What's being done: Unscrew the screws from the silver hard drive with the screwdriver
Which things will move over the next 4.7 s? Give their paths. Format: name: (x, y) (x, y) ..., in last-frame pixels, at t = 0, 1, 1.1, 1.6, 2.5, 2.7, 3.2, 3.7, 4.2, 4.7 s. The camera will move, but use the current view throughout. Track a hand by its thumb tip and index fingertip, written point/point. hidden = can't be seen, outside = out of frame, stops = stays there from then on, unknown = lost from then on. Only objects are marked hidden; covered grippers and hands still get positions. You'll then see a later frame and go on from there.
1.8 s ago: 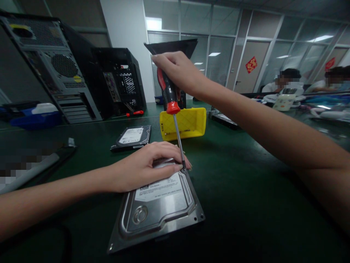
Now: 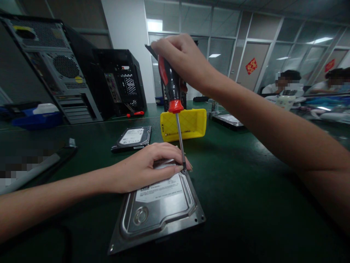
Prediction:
right hand: (153, 38)/(160, 69) (155, 31)/(166, 64) (155, 28)/(166, 63) (154, 27)/(164, 64) (153, 22)/(160, 66) (150, 23)/(164, 69) (159, 35)/(165, 68) outside/(167, 49) outside/(167, 49) outside/(166, 49)

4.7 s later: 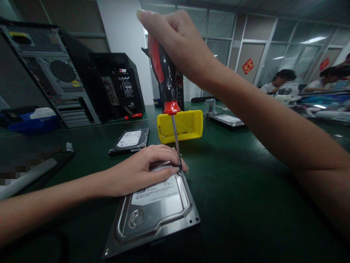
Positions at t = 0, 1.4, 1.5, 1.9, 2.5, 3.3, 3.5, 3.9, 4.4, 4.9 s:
right hand: outside/(157, 55) outside/(145, 56) (127, 3)/(149, 55) (130, 1)/(146, 56) outside/(144, 61) (131, 5)/(144, 57) (130, 8)/(144, 58) (120, 2)/(141, 56) (127, 10)/(146, 59) (124, 14)/(143, 61)

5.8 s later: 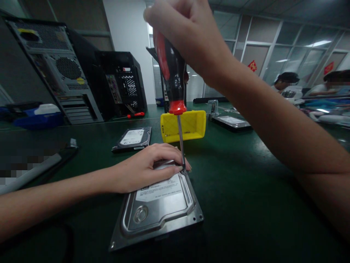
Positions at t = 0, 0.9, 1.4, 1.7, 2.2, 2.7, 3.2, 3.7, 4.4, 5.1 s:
right hand: (144, 2)/(163, 45) (151, 7)/(165, 52) (148, 4)/(159, 62) (145, 1)/(158, 66) (148, 2)/(158, 65) (144, 3)/(157, 65) (143, 7)/(158, 62) (140, 11)/(155, 69) (144, 25)/(157, 70) (141, 18)/(156, 71)

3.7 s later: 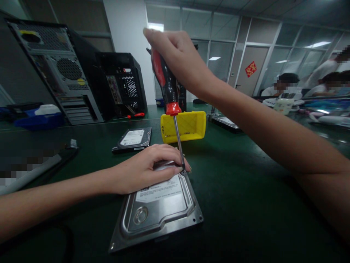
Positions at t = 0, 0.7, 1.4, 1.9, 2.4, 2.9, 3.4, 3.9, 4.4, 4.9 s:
right hand: (140, 14)/(155, 71) (144, 28)/(158, 72) (142, 21)/(156, 73) (143, 27)/(156, 73) (144, 40)/(156, 76) (141, 41)/(155, 77) (142, 48)/(156, 78) (148, 41)/(160, 70) (152, 36)/(163, 64) (151, 36)/(159, 68)

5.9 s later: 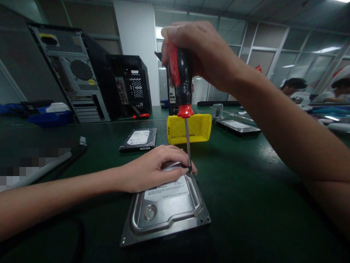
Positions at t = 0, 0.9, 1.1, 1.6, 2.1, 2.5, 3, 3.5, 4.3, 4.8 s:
right hand: (167, 27)/(163, 62) (158, 26)/(168, 65) (159, 32)/(169, 68) (166, 68)/(179, 87) (165, 41)/(174, 69) (167, 36)/(177, 66) (169, 34)/(171, 65) (165, 34)/(157, 51) (163, 39)/(167, 64) (162, 60)/(167, 74)

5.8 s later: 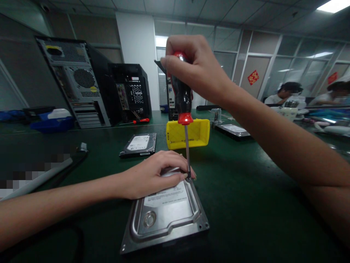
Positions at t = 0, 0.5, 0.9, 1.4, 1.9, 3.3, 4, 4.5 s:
right hand: (164, 59)/(173, 73) (166, 49)/(176, 72) (165, 49)/(173, 76) (161, 53)/(174, 75) (164, 65)/(173, 84) (161, 78)/(170, 94) (166, 76)/(176, 92) (169, 57)/(177, 77)

